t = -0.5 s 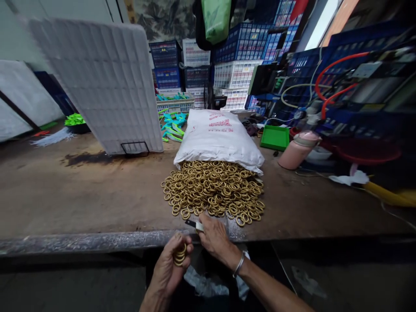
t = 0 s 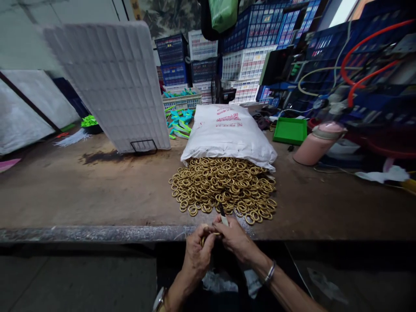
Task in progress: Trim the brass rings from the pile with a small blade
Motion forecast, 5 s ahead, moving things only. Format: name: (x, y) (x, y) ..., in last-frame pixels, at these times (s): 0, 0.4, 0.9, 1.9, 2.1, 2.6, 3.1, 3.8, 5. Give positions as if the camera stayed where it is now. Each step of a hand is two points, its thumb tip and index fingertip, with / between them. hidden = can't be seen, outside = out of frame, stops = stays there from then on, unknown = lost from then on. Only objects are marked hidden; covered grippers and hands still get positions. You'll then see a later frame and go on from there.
small blade with white handle: (224, 218) (221, 222) (216, 232) (196, 212) (198, 213) (225, 219) (222, 222) (216, 231) (211, 210)
small stack of brass rings: (203, 240) (201, 238) (199, 244) (192, 256) (192, 251) (203, 242) hidden hidden (197, 248)
brass ring: (216, 234) (210, 230) (208, 230) hidden hidden hidden hidden hidden hidden
left hand: (215, 235)/(218, 234) (214, 229)/(213, 236) (207, 227)/(207, 237) (195, 236)/(200, 235) (193, 232)/(196, 239) (205, 222)/(206, 223) (211, 228)/(211, 237) (208, 225)/(207, 233) (198, 228)/(204, 232)
right hand: (214, 224)/(217, 227) (213, 223)/(216, 234) (221, 236)/(216, 238) (207, 214)/(201, 211) (210, 215)/(204, 211) (214, 219)/(216, 228) (213, 224)/(216, 231) (223, 241)/(214, 235) (220, 216)/(212, 210)

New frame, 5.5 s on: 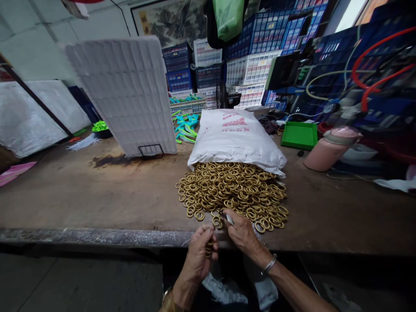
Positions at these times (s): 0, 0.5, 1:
small blade with white handle: (228, 218) (231, 230) (228, 230)
brass ring: (219, 224) (219, 232) (217, 235)
left hand: (212, 227)/(212, 230) (218, 228)/(217, 234) (220, 235)/(221, 245)
right hand: (230, 222)/(221, 217) (221, 227)/(223, 238) (220, 229)/(221, 238)

